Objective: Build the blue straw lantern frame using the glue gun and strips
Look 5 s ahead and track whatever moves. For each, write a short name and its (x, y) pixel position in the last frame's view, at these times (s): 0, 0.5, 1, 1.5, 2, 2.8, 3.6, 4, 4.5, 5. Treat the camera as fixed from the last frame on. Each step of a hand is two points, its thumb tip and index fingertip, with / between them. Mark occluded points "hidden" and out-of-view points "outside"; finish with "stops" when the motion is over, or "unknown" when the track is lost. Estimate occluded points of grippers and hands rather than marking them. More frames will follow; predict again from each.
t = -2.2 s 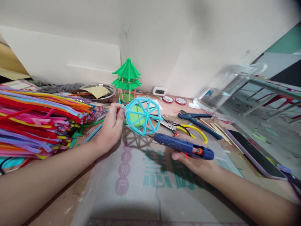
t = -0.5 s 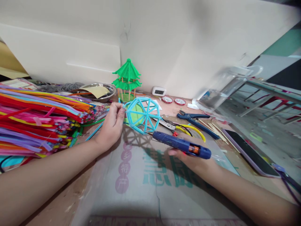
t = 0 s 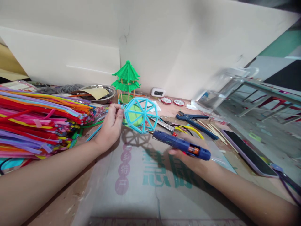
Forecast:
blue octagonal lantern frame with green base: (140, 116) (138, 113) (139, 114) (139, 113) (139, 114) (139, 113) (139, 118) (145, 128) (145, 131) (145, 131)
dark blue glue gun: (181, 145) (186, 138) (186, 138) (185, 137) (185, 137) (186, 137) (218, 106) (167, 93) (168, 98) (168, 98)
short light blue strip: (121, 107) (119, 105) (119, 105) (119, 105) (119, 105) (119, 105) (119, 107) (119, 108) (106, 95) (156, 113)
left hand: (123, 109)/(123, 113) (121, 107)/(121, 111) (121, 107)/(121, 111) (121, 107)/(121, 111) (122, 107)/(121, 111) (121, 107)/(121, 112) (128, 111)/(126, 116) (130, 118)/(127, 124) (111, 96)/(111, 105) (159, 113)/(154, 122)
right hand: (165, 147)/(176, 150) (171, 140)/(178, 146) (171, 141)/(177, 144) (170, 140)/(179, 145) (170, 140)/(179, 144) (171, 139)/(177, 140) (187, 112)/(183, 119) (162, 99)/(164, 99) (176, 96)/(184, 89) (159, 114)/(154, 117)

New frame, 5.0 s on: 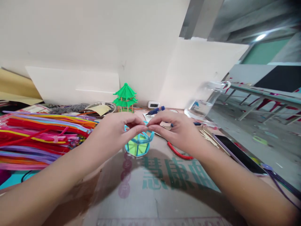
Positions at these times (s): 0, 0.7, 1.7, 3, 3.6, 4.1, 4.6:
short light blue strip: (146, 125) (146, 130) (140, 140) (145, 143) (144, 145) (143, 146) (136, 146)
left hand: (148, 125)/(145, 132) (141, 126)/(138, 132) (130, 138)/(131, 139) (141, 143)/(142, 141) (141, 142)/(139, 147) (138, 137)/(140, 139) (128, 145)/(130, 142)
right hand: (149, 126)/(146, 128) (151, 127)/(151, 130) (146, 136)/(147, 138) (152, 143)/(146, 147) (151, 144)/(147, 149) (152, 144)/(147, 149) (144, 141)/(141, 143)

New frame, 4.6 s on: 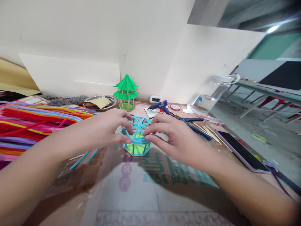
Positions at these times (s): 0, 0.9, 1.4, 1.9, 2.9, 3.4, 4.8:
blue octagonal lantern frame with green base: (138, 135) (146, 135) (144, 135) (147, 134) (146, 138) (146, 138) (141, 137)
short light blue strip: (138, 140) (144, 151) (144, 151) (146, 147) (149, 150) (148, 150) (142, 143)
left hand: (128, 139)/(131, 136) (141, 140)/(144, 144) (140, 139)/(141, 147) (135, 140)/(133, 143) (144, 143)/(142, 150) (145, 144)/(144, 152) (133, 140)/(134, 141)
right hand: (146, 135)/(143, 137) (151, 147)/(150, 152) (149, 148)/(148, 150) (161, 133)/(158, 135) (158, 144)/(153, 150) (159, 145)/(156, 152) (149, 141)/(146, 145)

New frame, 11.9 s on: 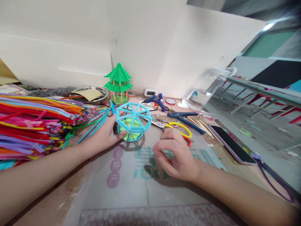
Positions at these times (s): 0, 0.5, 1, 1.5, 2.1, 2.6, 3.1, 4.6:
blue octagonal lantern frame with green base: (133, 122) (133, 122) (133, 122) (134, 122) (134, 122) (134, 123) (133, 125) (131, 128)
left hand: (129, 131)/(129, 115) (127, 131)/(128, 116) (127, 131)/(130, 116) (128, 131)/(132, 115) (129, 132)/(133, 117) (128, 132)/(130, 117) (127, 131)/(130, 118) (117, 130)/(123, 120)

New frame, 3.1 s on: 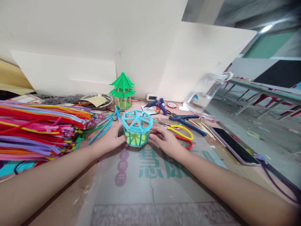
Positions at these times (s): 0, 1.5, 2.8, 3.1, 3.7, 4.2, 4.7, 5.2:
short light blue strip: hidden hidden (106, 124) (126, 116) (167, 132) (144, 124) (145, 127) (142, 128)
left hand: (131, 134)/(134, 122) (124, 132)/(129, 123) (101, 128)/(99, 132) (116, 128)/(114, 131) (133, 137)/(132, 143) (140, 123)/(137, 126) (137, 122)/(134, 125) (131, 125)/(134, 126)
right hand: (149, 135)/(146, 132) (148, 140)/(148, 136) (155, 133)/(154, 131) (163, 126)/(161, 125) (163, 138)/(156, 143) (151, 122)/(149, 125) (157, 125)/(153, 127) (155, 127)/(149, 129)

